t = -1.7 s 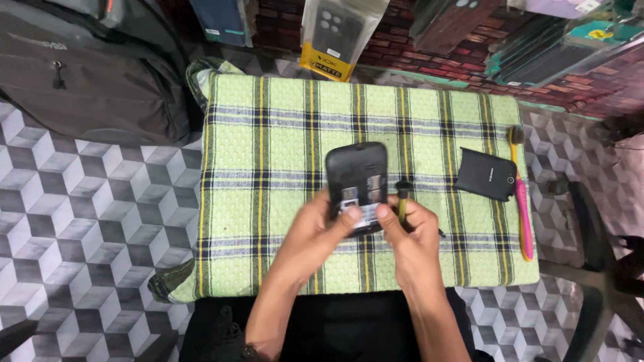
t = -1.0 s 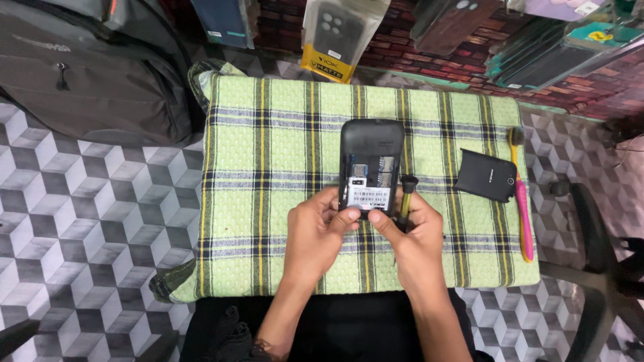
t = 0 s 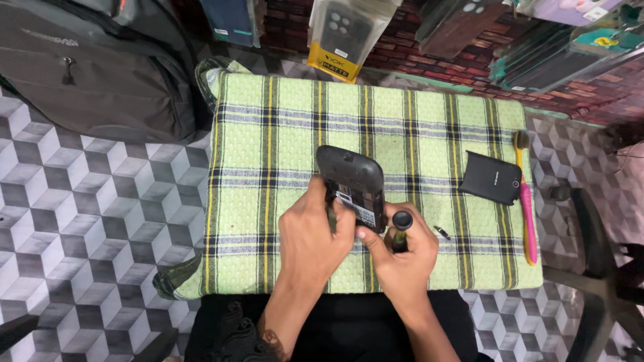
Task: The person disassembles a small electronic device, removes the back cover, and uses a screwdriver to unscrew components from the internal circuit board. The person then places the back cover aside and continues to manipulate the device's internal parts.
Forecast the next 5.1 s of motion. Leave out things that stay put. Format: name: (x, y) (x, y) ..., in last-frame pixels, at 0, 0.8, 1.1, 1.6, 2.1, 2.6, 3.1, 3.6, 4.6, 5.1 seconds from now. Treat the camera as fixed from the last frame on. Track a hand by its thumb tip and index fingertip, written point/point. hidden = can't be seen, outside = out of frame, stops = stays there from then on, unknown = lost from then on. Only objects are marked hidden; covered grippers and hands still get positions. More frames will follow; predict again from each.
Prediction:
black mobile phone with open back: (353, 188) (369, 191) (375, 185) (390, 184) (391, 183) (368, 181) (362, 188) stops
green and black precision screwdriver: (399, 236) (410, 234) (410, 225) (421, 220) (424, 215) (476, 222) (490, 223) (486, 219) (503, 212) (440, 211)
left hand: (338, 201)/(329, 186) (345, 204)/(343, 203) (348, 203)/(346, 210) (375, 212)/(377, 191) (371, 203)/(375, 189) (360, 201)/(360, 201) (357, 204)/(352, 202) (356, 200)/(349, 197) (366, 213)/(369, 202) (378, 231)/(380, 213)
right hand: (358, 226)/(375, 209) (365, 235)/(379, 221) (372, 240)/(381, 211) (421, 208)/(412, 205) (406, 210)/(396, 208) (468, 216)/(542, 190) (476, 214)/(535, 220) (470, 214)/(530, 216) (493, 204)/(566, 216) (435, 205)/(499, 191)

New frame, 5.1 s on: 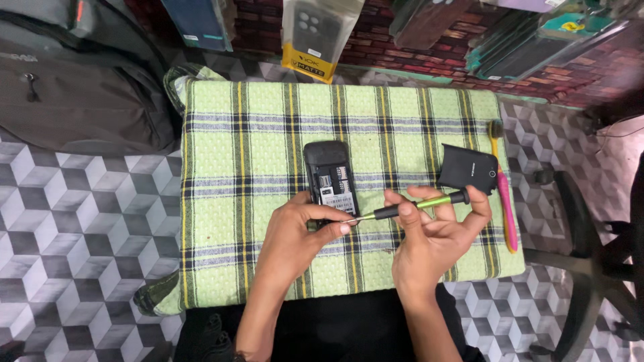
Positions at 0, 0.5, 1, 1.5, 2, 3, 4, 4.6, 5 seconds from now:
green and black precision screwdriver: (411, 207) (411, 210) (410, 215) (408, 218) (403, 221) (409, 222) (405, 225) (415, 224) (408, 222)
left hand: (352, 231)/(353, 213) (347, 228)/(345, 213) (348, 227)/(345, 211) (347, 227)/(348, 213) (345, 227)/(346, 211) (346, 227)/(346, 214) (348, 228)/(347, 216) (342, 217)/(347, 196) (326, 221)/(341, 197)
right hand: (405, 201)/(465, 183) (400, 206)/(463, 194) (390, 213)/(458, 201) (386, 216)/(455, 208) (376, 222)/(443, 213) (388, 223)/(454, 211) (383, 225)/(444, 216) (398, 225)/(470, 218) (390, 222)/(455, 213)

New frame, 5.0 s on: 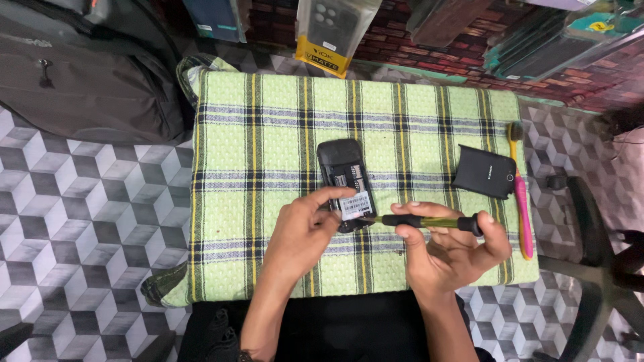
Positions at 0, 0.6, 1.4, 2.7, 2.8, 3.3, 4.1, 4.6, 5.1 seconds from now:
black mobile phone with open back: (346, 184) (346, 185) (356, 189) (351, 182) (345, 184) (341, 167) (315, 169) stops
green and black precision screwdriver: (423, 221) (417, 203) (436, 213) (478, 221) (478, 221) (478, 208) (433, 180) (406, 206) (394, 209)
left hand: (337, 218)/(352, 194) (331, 212)/(313, 151) (335, 216)/(341, 177) (331, 200)/(348, 180) (333, 199)/(348, 181) (285, 198)/(309, 163) (298, 190)/(285, 157) (329, 209)/(334, 184) (326, 206)/(327, 199)
right hand: (403, 220)/(474, 215) (399, 202)/(463, 202) (420, 209)/(491, 217) (472, 215)/(553, 236) (472, 215)/(553, 235) (466, 201)/(539, 222) (425, 177)/(482, 179) (395, 204)/(457, 204) (382, 207)/(442, 205)

